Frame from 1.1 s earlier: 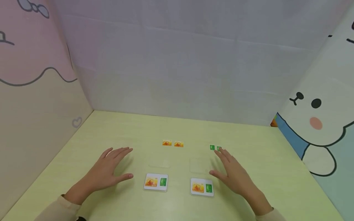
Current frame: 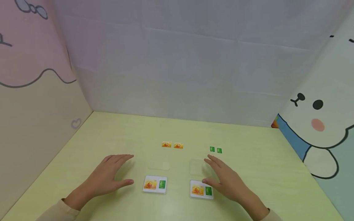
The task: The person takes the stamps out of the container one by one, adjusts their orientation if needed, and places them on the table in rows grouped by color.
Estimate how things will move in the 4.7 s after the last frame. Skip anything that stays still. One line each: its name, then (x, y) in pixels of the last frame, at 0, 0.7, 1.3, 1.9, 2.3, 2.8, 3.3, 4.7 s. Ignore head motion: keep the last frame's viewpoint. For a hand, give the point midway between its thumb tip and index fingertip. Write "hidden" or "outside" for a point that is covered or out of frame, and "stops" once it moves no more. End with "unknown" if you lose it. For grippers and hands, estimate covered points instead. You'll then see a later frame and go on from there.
left hand: (132, 168) (137, 174) (138, 180) (139, 182) (141, 183) (144, 183) unknown
right hand: (202, 170) (198, 172) (191, 175) (184, 178) (181, 179) (178, 180) (176, 182) (165, 184)

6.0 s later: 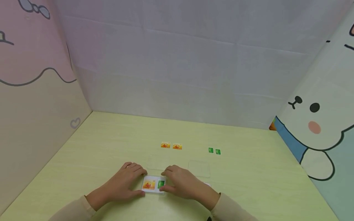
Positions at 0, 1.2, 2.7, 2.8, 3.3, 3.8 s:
right hand: (160, 183) (157, 184) (154, 183) (154, 184) stops

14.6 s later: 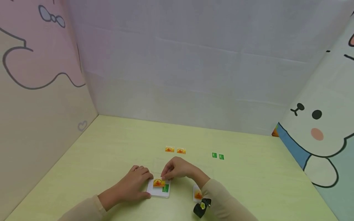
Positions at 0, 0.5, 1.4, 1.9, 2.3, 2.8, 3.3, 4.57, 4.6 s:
orange and yellow postage stamp: (159, 182) (158, 181) (160, 177) (160, 175) (160, 172) (160, 170) (160, 169) (161, 165) (161, 165)
right hand: (162, 179) (161, 177) (162, 173) (162, 171) (162, 170) (163, 167) (163, 166) (162, 163) (162, 163)

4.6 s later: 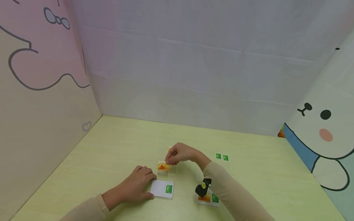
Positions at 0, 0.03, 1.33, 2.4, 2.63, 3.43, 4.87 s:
orange and yellow postage stamp: (164, 166) (164, 166) (164, 164) (163, 161) (163, 160) (163, 157) (163, 153)
right hand: (166, 163) (166, 163) (166, 161) (165, 158) (165, 157) (165, 155) (165, 151)

